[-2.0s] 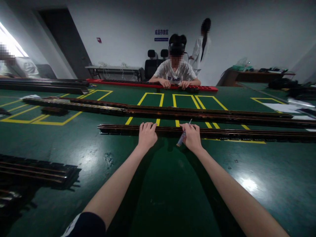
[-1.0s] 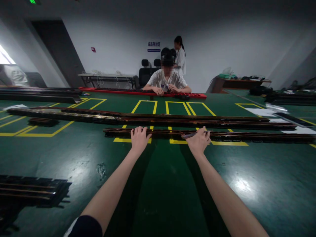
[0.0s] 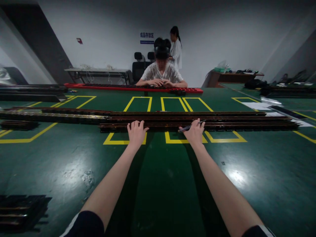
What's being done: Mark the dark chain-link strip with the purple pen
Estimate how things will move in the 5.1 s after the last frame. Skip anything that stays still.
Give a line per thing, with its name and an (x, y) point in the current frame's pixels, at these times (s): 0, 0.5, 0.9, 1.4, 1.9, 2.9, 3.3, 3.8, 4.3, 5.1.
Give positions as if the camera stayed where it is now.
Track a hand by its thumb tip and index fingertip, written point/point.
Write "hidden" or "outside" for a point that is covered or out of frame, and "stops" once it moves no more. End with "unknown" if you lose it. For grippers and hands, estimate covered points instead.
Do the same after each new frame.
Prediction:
purple pen: (187, 128) (192, 128) (190, 128) (189, 129) (187, 131) (183, 134) (183, 146) (178, 166) (178, 165) (178, 163)
long dark chain-link strip: (23, 202) (23, 202) (23, 202) (23, 202) (23, 202) (23, 202) (23, 202) (23, 202) outside outside
left hand: (147, 128)/(144, 123) (147, 127)/(145, 123) (148, 127)/(145, 123) (151, 127)/(149, 122) (149, 126)/(147, 122) (149, 132)/(144, 121) (146, 145)/(146, 138) (89, 167)/(93, 161) (60, 171)/(64, 177) (133, 164)/(135, 165)
right hand: (179, 126)/(194, 120) (185, 124)/(193, 122) (185, 126)/(191, 124) (185, 125)/(190, 124) (181, 129)/(186, 124) (181, 132)/(185, 125) (180, 144)/(182, 141) (182, 163)/(178, 161) (182, 162)/(177, 160) (179, 159)/(179, 159)

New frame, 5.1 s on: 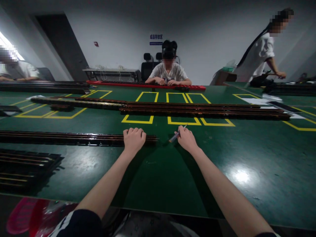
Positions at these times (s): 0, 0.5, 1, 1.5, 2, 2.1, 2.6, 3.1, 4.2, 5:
purple pen: (176, 136) (165, 144) (162, 142) (158, 144) (155, 145) (158, 143) (180, 138) (182, 135) stops
long dark chain-link strip: (74, 138) (81, 137) (80, 136) (74, 136) (73, 135) (75, 135) (87, 133) (97, 132) (131, 131) (151, 131)
left hand: (144, 131)/(144, 134) (153, 132)/(151, 136) (153, 130)/(152, 136) (122, 128)/(123, 134) (117, 127)/(118, 130) (119, 126)/(120, 130) (144, 127)/(143, 134) (143, 125)/(141, 131) (148, 125)/(144, 130) (148, 123)/(145, 127)
right hand: (177, 132)/(176, 133) (159, 143)/(164, 139) (158, 139)/(159, 137) (157, 138)/(155, 137) (158, 139)/(155, 138) (160, 138)/(157, 136) (181, 136)/(177, 134) (185, 135)/(182, 129) (183, 135)/(185, 132) (189, 134)/(185, 130)

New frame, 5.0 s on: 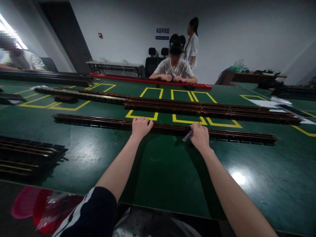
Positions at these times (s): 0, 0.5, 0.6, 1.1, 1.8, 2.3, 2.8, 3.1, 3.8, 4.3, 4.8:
purple pen: (189, 134) (177, 137) (181, 136) (189, 135) stops
long dark chain-link strip: (156, 128) (173, 131) (173, 130) (176, 130) stops
left hand: (153, 120)/(149, 124) (162, 121)/(157, 126) (162, 122)/(159, 126) (156, 122)/(152, 125) stops
right hand: (194, 133)/(190, 129) (181, 134)/(177, 130) (184, 133)/(180, 130) (192, 133)/(188, 130) stops

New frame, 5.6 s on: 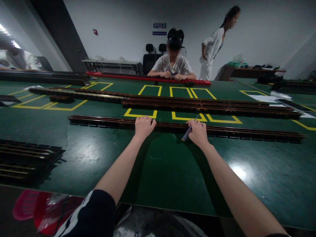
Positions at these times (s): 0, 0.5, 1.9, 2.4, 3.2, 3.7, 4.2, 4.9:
purple pen: (188, 132) (185, 133) (191, 130) (191, 129) (190, 132) (185, 131) (192, 128) (191, 124)
long dark chain-link strip: (176, 128) (177, 127) (207, 127) (209, 128) (214, 128) (214, 127) (221, 126) (219, 121)
left hand: (154, 119)/(152, 123) (155, 119)/(152, 122) (150, 117)/(150, 119) (151, 117)/(150, 119) (152, 117)/(152, 119) (152, 118)/(152, 119) (157, 120)/(155, 116) (158, 117)/(157, 114)
right hand: (191, 130)/(187, 127) (184, 129)/(183, 125) (194, 130)/(191, 125) (193, 129)/(191, 124) (188, 128)/(188, 123) (179, 126)/(187, 125) (192, 125)/(193, 122) (192, 120)/(192, 119)

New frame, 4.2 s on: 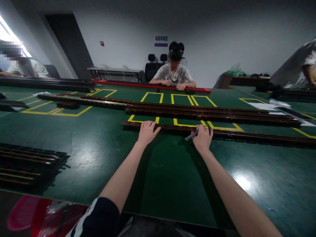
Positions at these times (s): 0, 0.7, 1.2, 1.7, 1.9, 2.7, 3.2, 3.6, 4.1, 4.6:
purple pen: (193, 135) (193, 131) (192, 132) (194, 131) (192, 127) (141, 116) (144, 117) stops
long dark chain-link strip: (222, 134) (220, 129) (214, 127) (206, 126) (199, 124) (187, 124) stops
left hand: (159, 127)/(157, 123) (160, 124)/(159, 120) (158, 123)/(157, 119) (152, 119)/(152, 118) (127, 113)/(131, 114) (129, 115)/(131, 121) (128, 116)/(130, 121) (125, 116)/(129, 120) (126, 115)/(129, 121) (127, 115)/(130, 118)
right hand: (194, 132)/(194, 130) (193, 127)/(193, 126) (193, 126)/(193, 125) (193, 127)/(194, 125) (186, 123)/(190, 123) (130, 112)/(130, 119) (132, 115)/(134, 119) stops

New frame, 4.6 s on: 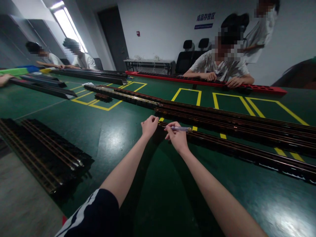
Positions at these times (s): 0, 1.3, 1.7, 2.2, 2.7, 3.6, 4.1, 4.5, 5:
purple pen: (179, 128) (183, 127) (185, 128) (188, 131) (191, 132) (194, 133) (199, 132) (198, 132) (203, 133)
long dark chain-link strip: (256, 154) (257, 154) (258, 155) (261, 158) (259, 157) (260, 156) (260, 157) (260, 156) (262, 158)
left hand: (156, 118)/(159, 122) (157, 119)/(160, 120) (158, 119)/(160, 121) (159, 122)/(162, 121) (165, 130)/(169, 124) (164, 129)/(169, 125) (164, 129)/(169, 125) (164, 129)/(169, 125) (170, 132)/(175, 124)
right hand: (166, 125)/(167, 128) (169, 124)/(170, 128) (171, 125)/(171, 128) (175, 127)/(175, 131) (177, 129)/(177, 132) (179, 129)/(178, 132) (183, 128)/(181, 132) (182, 128)/(182, 132) (186, 129)/(185, 133)

